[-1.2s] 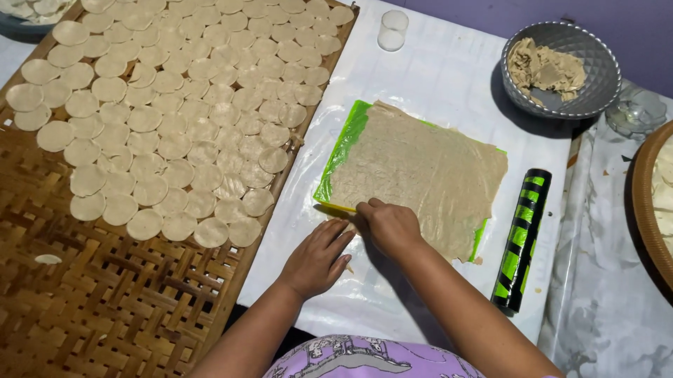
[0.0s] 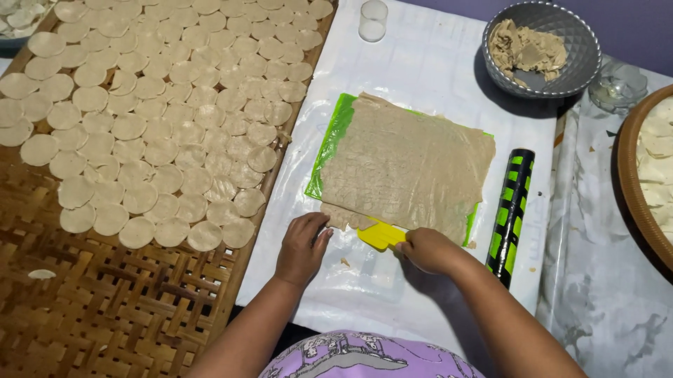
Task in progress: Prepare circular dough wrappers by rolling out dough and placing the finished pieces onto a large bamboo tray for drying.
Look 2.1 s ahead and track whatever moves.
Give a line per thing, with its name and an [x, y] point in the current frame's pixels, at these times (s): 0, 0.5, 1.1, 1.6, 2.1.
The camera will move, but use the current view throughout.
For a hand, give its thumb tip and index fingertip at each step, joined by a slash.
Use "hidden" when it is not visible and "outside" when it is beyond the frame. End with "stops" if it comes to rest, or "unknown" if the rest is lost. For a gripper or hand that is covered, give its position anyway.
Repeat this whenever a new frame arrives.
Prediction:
yellow plastic spatula: [383, 235] [338, 232] [343, 196] [408, 192] [507, 156]
small strip of dough: [345, 218] [318, 217] [317, 170] [329, 168] [326, 171]
left hand: [331, 232]/[328, 219] [322, 229]/[317, 210] [317, 177]/[315, 163] [326, 177]/[322, 165] [325, 194]/[318, 167]
right hand: [402, 245]/[410, 254] [356, 246]/[361, 248] [360, 216]/[363, 224] [415, 222]/[414, 221] [506, 190]/[513, 184]

